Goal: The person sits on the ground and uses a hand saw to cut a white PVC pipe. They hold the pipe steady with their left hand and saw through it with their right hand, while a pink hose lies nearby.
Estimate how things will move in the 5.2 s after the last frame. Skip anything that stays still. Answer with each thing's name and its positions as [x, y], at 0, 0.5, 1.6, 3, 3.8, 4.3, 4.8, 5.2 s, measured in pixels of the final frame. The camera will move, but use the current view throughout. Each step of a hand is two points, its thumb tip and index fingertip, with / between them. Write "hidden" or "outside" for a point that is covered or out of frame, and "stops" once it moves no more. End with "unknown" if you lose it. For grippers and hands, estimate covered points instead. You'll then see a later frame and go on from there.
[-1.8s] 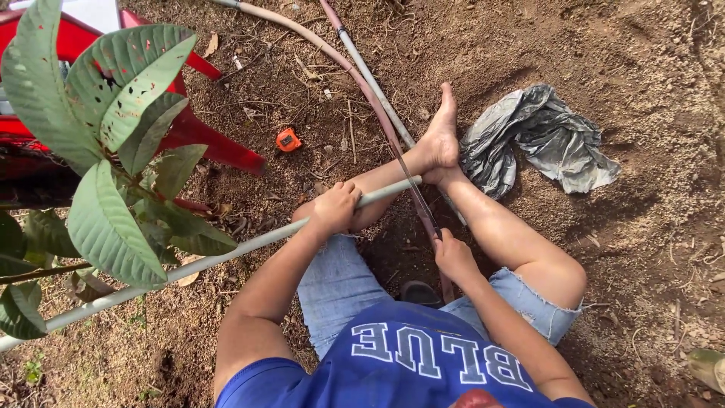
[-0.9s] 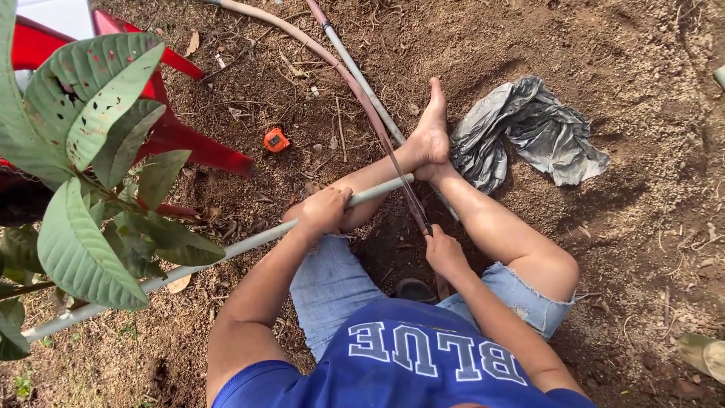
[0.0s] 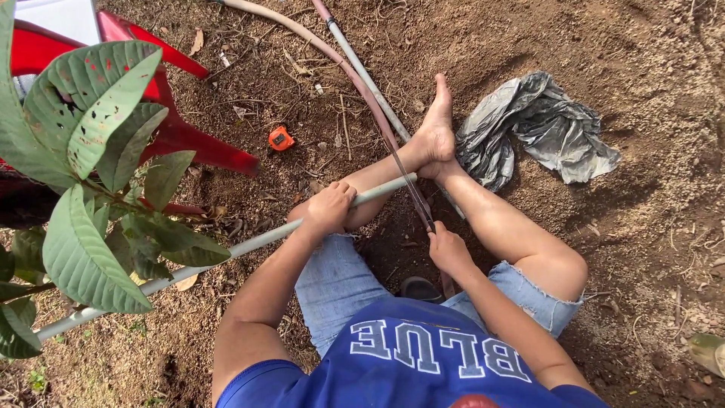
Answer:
long white PVC pipe: [217, 258] [219, 257] [213, 267] [210, 279] [212, 260] stops
left hand: [345, 209]/[348, 198] [349, 209]/[348, 199] [396, 190]/[391, 185] [402, 173]/[394, 178] [410, 179]/[398, 185] [411, 176]/[403, 178] [399, 178]/[389, 180] [401, 179]/[391, 181]

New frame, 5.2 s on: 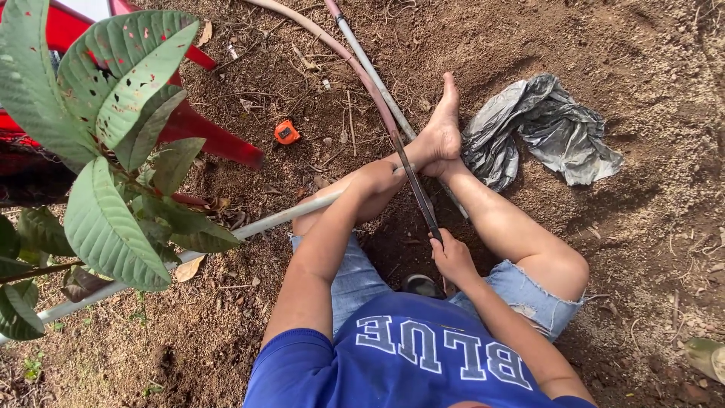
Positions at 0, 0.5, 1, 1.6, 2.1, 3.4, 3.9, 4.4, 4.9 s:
long white PVC pipe: [213, 246] [216, 239] [222, 236] [217, 223] [220, 259] [218, 249] stops
left hand: [406, 174]/[395, 176] [406, 173]/[394, 175] [407, 174]/[398, 168] [406, 179]/[396, 173] [406, 176]/[414, 170] [410, 175]/[399, 178] stops

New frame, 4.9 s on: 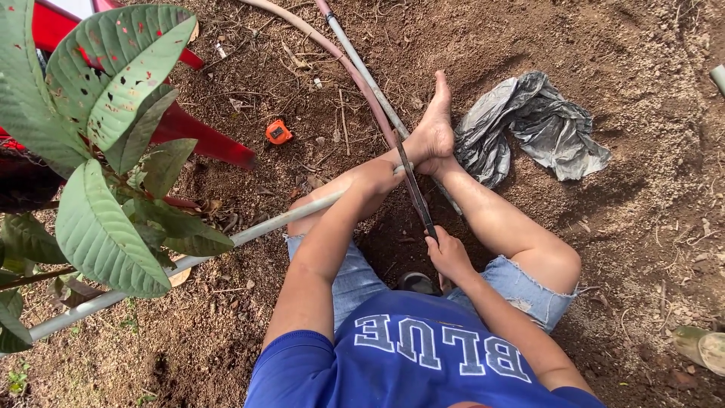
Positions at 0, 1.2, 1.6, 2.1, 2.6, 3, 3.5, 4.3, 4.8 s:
long white PVC pipe: [213, 250] [218, 242] [218, 241] [220, 239] [224, 237] [217, 245] [213, 238] [207, 251] [208, 236]
thin dark hand saw: [415, 185] [435, 150] outside [501, 85] [473, 140] [411, 182] stops
left hand: [405, 175]/[391, 177] [418, 142]/[416, 153] [402, 174]/[391, 180] [406, 173]/[391, 175] [425, 137]/[407, 152] [405, 151]/[410, 140] [412, 178]/[400, 172] [398, 169]/[388, 165] [396, 170]/[385, 165]
right hand: [431, 238]/[426, 234] [452, 202]/[451, 202] [550, 51]/[543, 44] [479, 141]/[447, 69] [497, 174]/[498, 177] [442, 231]/[441, 219] [439, 231]/[435, 221] stops

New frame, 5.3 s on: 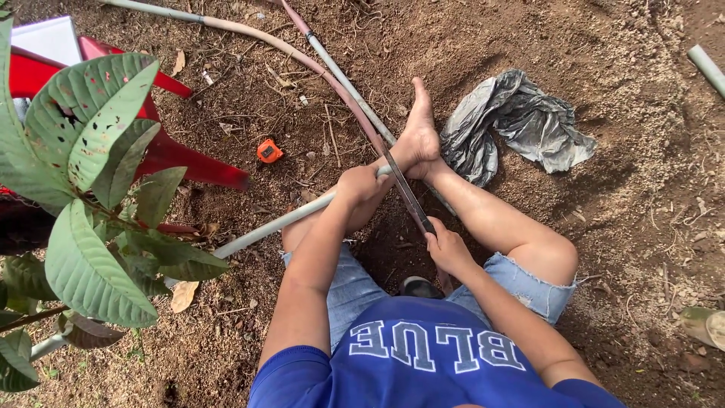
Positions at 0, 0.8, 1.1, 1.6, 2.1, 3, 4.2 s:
long white PVC pipe: [206, 258] [207, 257] [207, 255] [207, 255] [203, 253] [221, 240] [209, 258]
right hand: [430, 233]/[429, 219] [432, 236]/[429, 210] [433, 237]/[427, 209] [429, 237]/[430, 212] [429, 223]/[419, 225] [421, 215]/[425, 201] [423, 222]/[423, 214]

